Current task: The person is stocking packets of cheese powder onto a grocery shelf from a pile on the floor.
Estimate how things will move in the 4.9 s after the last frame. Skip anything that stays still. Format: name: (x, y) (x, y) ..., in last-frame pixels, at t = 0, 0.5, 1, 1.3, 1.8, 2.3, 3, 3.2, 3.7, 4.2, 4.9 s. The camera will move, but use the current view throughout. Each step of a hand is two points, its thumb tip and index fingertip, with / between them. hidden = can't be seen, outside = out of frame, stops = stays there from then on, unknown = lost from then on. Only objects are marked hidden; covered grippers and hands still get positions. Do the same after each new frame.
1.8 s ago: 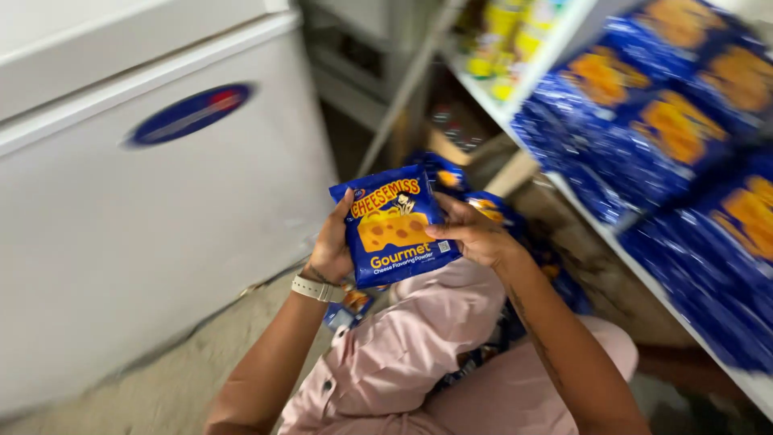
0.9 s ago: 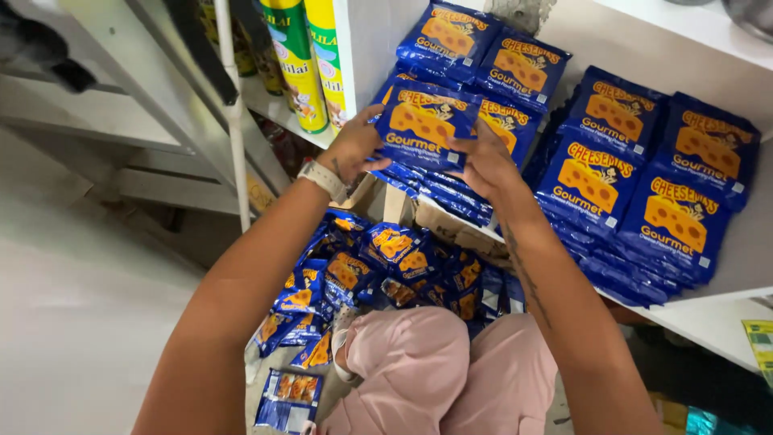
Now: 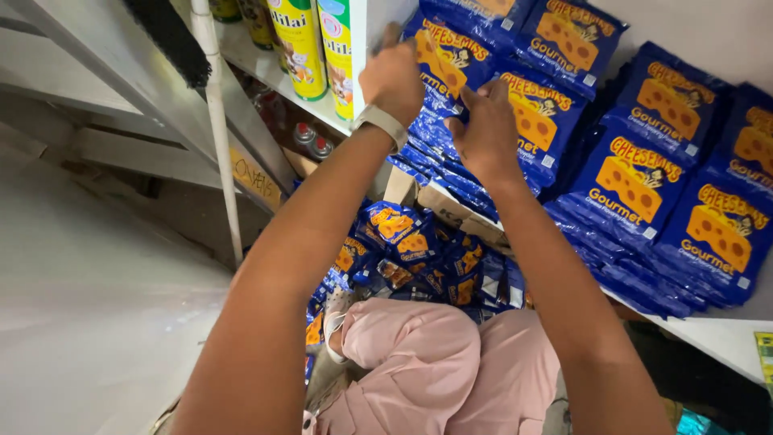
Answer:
blue cheese powder packet: hidden hidden hidden hidden (317, 278) (315, 268) (386, 271) (434, 279) (466, 341) (454, 353) (455, 373)
left hand: (407, 68)/(413, 51) (443, 78)/(443, 47) unknown
right hand: (449, 124)/(462, 93) (446, 110)/(465, 69) (410, 151)/(403, 131) (323, 232)/(320, 228) (322, 263)/(317, 266) (320, 267)/(322, 264) (435, 247)/(412, 226) (461, 304)/(454, 275) (475, 345)/(469, 328) (476, 375)/(470, 338) (498, 347)/(484, 329)

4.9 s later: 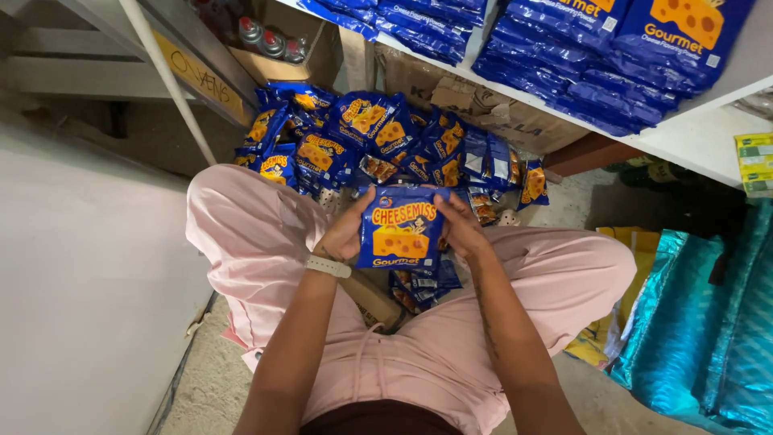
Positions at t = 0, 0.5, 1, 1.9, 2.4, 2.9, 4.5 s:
blue cheese powder packet: (402, 230) (403, 222) (395, 211) outside outside outside hidden
left hand: (372, 188)/(400, 197) (389, 225)/(394, 218) (374, 210)/(386, 204) (402, 18)/outside outside outside (435, 40)/(432, 21)
right hand: (437, 197)/(425, 187) (433, 199)/(425, 180) (421, 232)/(418, 191) (500, 9)/outside outside outside (476, 43)/(474, 20)

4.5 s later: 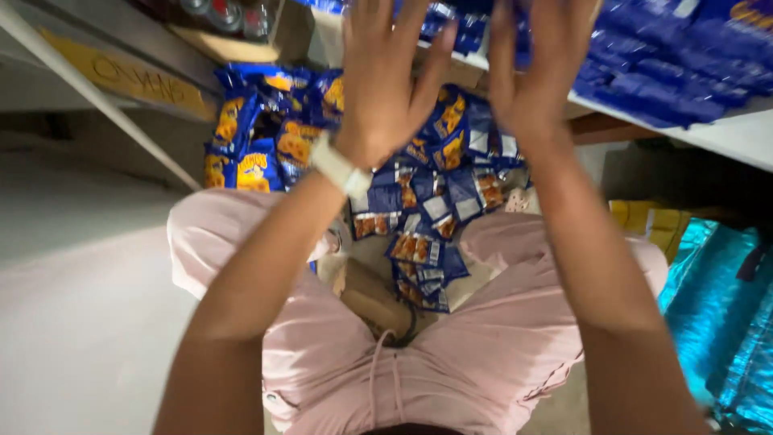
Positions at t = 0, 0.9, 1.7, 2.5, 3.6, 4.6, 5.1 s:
blue cheese powder packet: hidden hidden (439, 221) (423, 250) (422, 271) (416, 215) (416, 220)
left hand: (438, 65)/(433, 40) (427, 214)/(430, 209) (426, 240)/(420, 235) (399, 270)/(403, 262) (368, 208)/(395, 221) (404, 236)/(412, 218) (390, 231)/(403, 216)
right hand: (493, 58)/(491, 30) (471, 215)/(483, 187) (454, 203)/(451, 188) (442, 199)/(466, 209) (442, 261)/(427, 244) (431, 232)/(428, 206) (441, 238)/(434, 193)

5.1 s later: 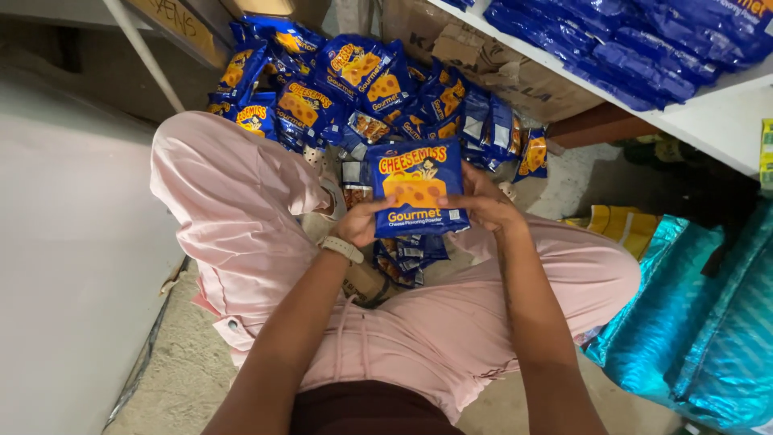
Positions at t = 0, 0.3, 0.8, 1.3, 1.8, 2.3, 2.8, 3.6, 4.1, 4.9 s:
blue cheese powder packet: (417, 188) (417, 176) (475, 47) outside outside outside hidden hidden hidden hidden
blue cheese powder packet: hidden hidden hidden hidden hidden hidden hidden hidden (316, 98) (367, 157)
left hand: (391, 198)/(404, 187) (390, 190)/(396, 162) (431, 79)/outside outside outside outside outside (315, 74)/(324, 64) (277, 58)/(279, 49) (353, 125)/(365, 124)
right hand: (439, 202)/(436, 162) (443, 198)/(441, 157) (517, 102)/(529, 10) outside outside outside unknown

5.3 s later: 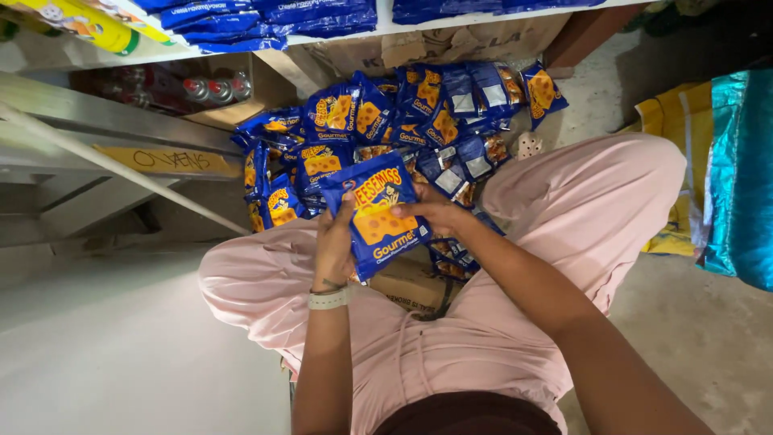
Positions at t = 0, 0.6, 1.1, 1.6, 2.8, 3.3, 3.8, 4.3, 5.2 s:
blue cheese powder packet: (378, 214) (385, 209) (392, 203) (413, 152) outside outside hidden hidden hidden
left hand: (354, 197)/(362, 189) (368, 209)/(375, 200) (363, 197)/(374, 188) (394, 179)/(388, 150) outside outside outside (436, 167)/(436, 156) (423, 164)/(401, 147)
right hand: (395, 211)/(381, 195) (413, 220)/(395, 185) (415, 206)/(402, 189) (443, 177)/(430, 131) outside outside outside (449, 146)/(448, 147) (451, 149)/(458, 141)

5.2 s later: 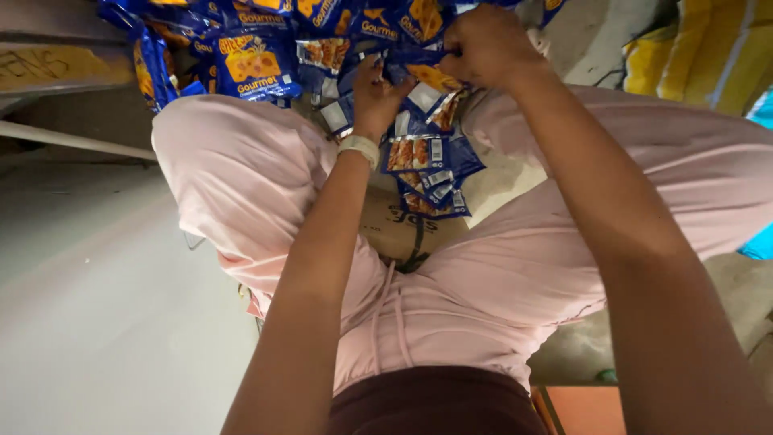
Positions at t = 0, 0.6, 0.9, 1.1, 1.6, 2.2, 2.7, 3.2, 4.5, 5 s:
blue cheese powder packet: (425, 73) (415, 73) (410, 95) (405, 85) (420, 78) (389, 90) (384, 90) (392, 71) (417, 127) (410, 136)
left hand: (409, 81)/(380, 54) (382, 80)/(386, 67) (321, 87)/(353, 86) (305, 69)/(347, 63) (383, 83)/(389, 77) (404, 74)/(364, 102) (397, 85)/(366, 96) (390, 98)/(369, 83) (405, 161)/(406, 133) (378, 128)/(393, 120)
right hand: (447, 67)/(457, 55) outside/(486, 20) (458, 29)/(476, 44) (471, 5)/(488, 36) outside/(505, 30) (431, 44)/(419, 71) (438, 45)/(398, 59) (410, 112)/(410, 82) (441, 154)/(416, 105) (431, 164)/(412, 118)

